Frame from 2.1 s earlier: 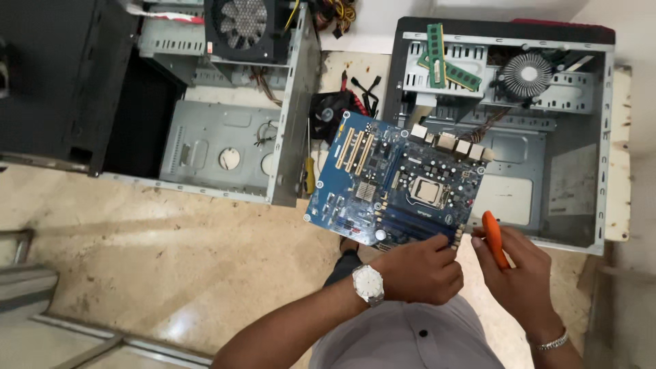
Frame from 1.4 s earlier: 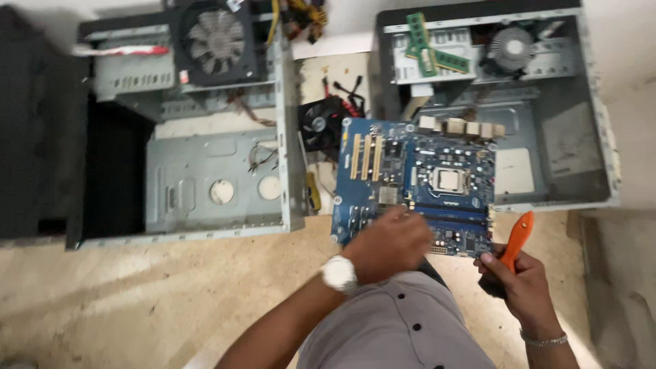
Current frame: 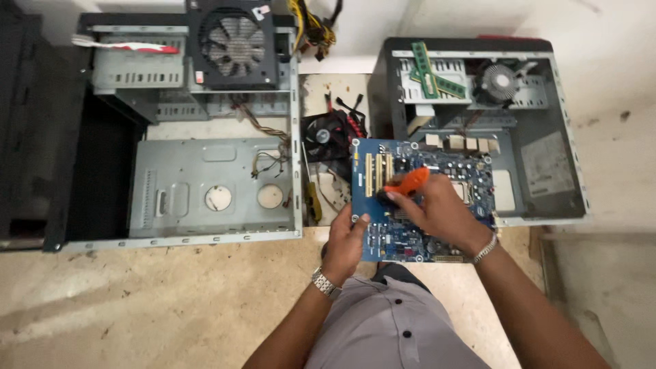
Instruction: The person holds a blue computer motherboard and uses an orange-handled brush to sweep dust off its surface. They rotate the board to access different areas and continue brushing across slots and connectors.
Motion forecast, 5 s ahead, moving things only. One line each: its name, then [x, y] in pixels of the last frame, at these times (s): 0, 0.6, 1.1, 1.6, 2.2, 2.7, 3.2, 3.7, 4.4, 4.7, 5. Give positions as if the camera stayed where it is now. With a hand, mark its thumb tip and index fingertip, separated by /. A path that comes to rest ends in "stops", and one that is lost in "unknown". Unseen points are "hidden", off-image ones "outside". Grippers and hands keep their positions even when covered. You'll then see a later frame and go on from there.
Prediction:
orange-handled brush: [404, 187] [388, 153] [382, 156] [394, 150] [394, 163] [379, 168] [388, 128] [460, 147] [426, 169] [430, 169] [435, 152]
left hand: [366, 210]/[368, 198] [369, 211]/[369, 200] [368, 210]/[369, 200] [366, 211]/[368, 202] [359, 215]/[361, 204] [367, 208]/[367, 192] [363, 208]/[365, 197] [365, 210]/[367, 196] [410, 204]/[396, 162] [409, 201]/[395, 171] [411, 203]/[398, 173]
right hand: [387, 184]/[392, 176] [380, 173]/[384, 170] [375, 174]/[381, 172] [381, 173]/[382, 168] [383, 181]/[378, 175] [373, 176]/[375, 175] [374, 151]/[378, 146] [428, 162]/[426, 156] [412, 170]/[422, 177] [416, 171]/[427, 177] [418, 170]/[433, 173]

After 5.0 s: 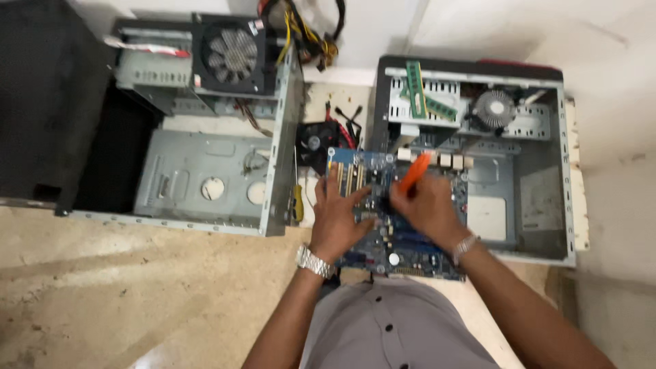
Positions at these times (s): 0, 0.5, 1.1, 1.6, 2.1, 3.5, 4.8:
orange-handled brush: [409, 179] [409, 192] [433, 238] [425, 239] [455, 238] [435, 247] [449, 239]
left hand: [377, 225]/[370, 195] [376, 225]/[368, 194] [383, 234]/[384, 211] stops
right hand: [389, 195]/[405, 199] [389, 197]/[404, 204] [422, 244]/[425, 237] [423, 243]/[422, 236] [430, 245]/[430, 239] [425, 254]/[426, 247] [420, 239]/[432, 242]

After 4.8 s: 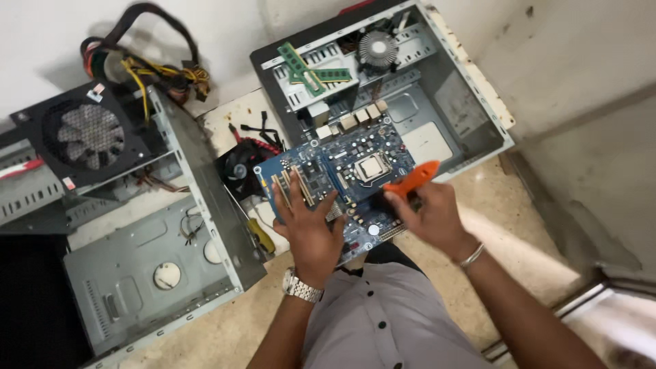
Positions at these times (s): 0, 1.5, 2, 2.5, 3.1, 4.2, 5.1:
orange-handled brush: [407, 183] [426, 177] [357, 138] [383, 93] [450, 119] [437, 216] [451, 180]
left hand: [342, 209]/[336, 193] [341, 208]/[336, 190] [342, 209]/[336, 189] [325, 243]/[280, 256] [274, 200]/[248, 200] [306, 116]/[275, 109] [409, 251]/[402, 188]
right hand: [384, 199]/[395, 195] [408, 176]/[422, 182] [353, 141]/[354, 129] [373, 103]/[375, 109] [431, 127]/[422, 134] [425, 221]/[413, 210] [422, 192]/[430, 181]

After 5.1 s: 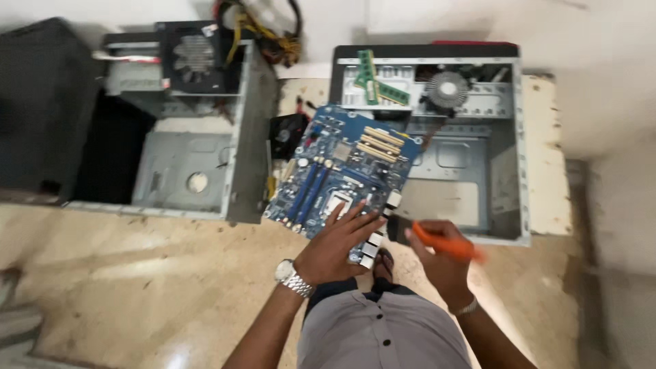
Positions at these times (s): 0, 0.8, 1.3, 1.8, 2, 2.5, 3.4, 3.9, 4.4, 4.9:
orange-handled brush: [436, 240] [436, 240] [447, 249] [425, 265] [413, 284] [417, 279] [451, 210] [443, 205] [447, 207] [449, 211]
left hand: [365, 278]/[385, 221] [374, 267]/[387, 214] [380, 273]/[388, 221] [369, 273]/[385, 220] [368, 274]/[388, 220] [367, 274]/[388, 218] [373, 280]/[388, 222] stops
right hand: [404, 235]/[417, 230] [404, 234]/[414, 230] [411, 243]/[416, 238] [398, 257]/[405, 252] [393, 267]/[400, 262] [395, 259]/[409, 258] [419, 205]/[428, 205] [414, 203]/[424, 203] stops

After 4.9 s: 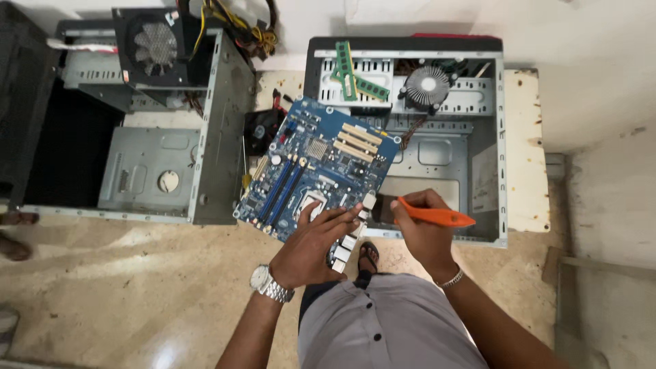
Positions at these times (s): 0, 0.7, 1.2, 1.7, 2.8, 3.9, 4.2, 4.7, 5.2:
blue computer motherboard: [318, 179] [315, 183] [303, 189] [326, 197] [330, 189] [324, 186] stops
orange-handled brush: [423, 214] [425, 139] [424, 165] [449, 239] [306, 304] [394, 189] [364, 191] [361, 184] [363, 184]
left hand: [344, 281]/[359, 229] [317, 265]/[291, 234] [263, 237]/[238, 225] [265, 209]/[251, 184] [285, 245]/[280, 234] [303, 252]/[258, 215] [307, 256]/[260, 217] [309, 255]/[262, 220] [311, 252]/[265, 217]
right hand: [391, 201]/[402, 201] [403, 137]/[408, 139] [400, 164]/[409, 170] [421, 234]/[429, 243] [285, 287]/[284, 284] [361, 198]/[370, 182] [342, 200]/[352, 192] [337, 195]/[346, 192] [341, 199]/[350, 195]

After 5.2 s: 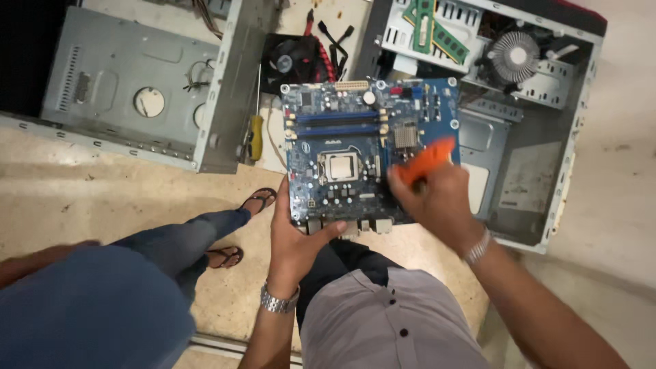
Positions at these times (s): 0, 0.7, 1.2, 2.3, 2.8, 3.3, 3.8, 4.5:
blue computer motherboard: [370, 154] [371, 155] [371, 160] [373, 159] [375, 158] [369, 157] [372, 170] [375, 163]
orange-handled brush: [420, 165] [425, 146] [421, 142] [414, 162] [492, 165] [494, 183] [471, 215] [399, 177]
left hand: [343, 231]/[285, 179] [341, 228]/[286, 175] [338, 228]/[284, 176] [336, 222]/[283, 175] [346, 230]/[276, 173] [309, 166]/[285, 150] [350, 183]/[310, 129] [366, 208]/[367, 151]
right hand: [389, 177]/[400, 175] [392, 161]/[406, 164] [387, 152]/[401, 155] [383, 168]/[403, 172] [456, 172]/[464, 165] [469, 179]/[461, 180] [447, 221]/[445, 213] [378, 181]/[395, 187]

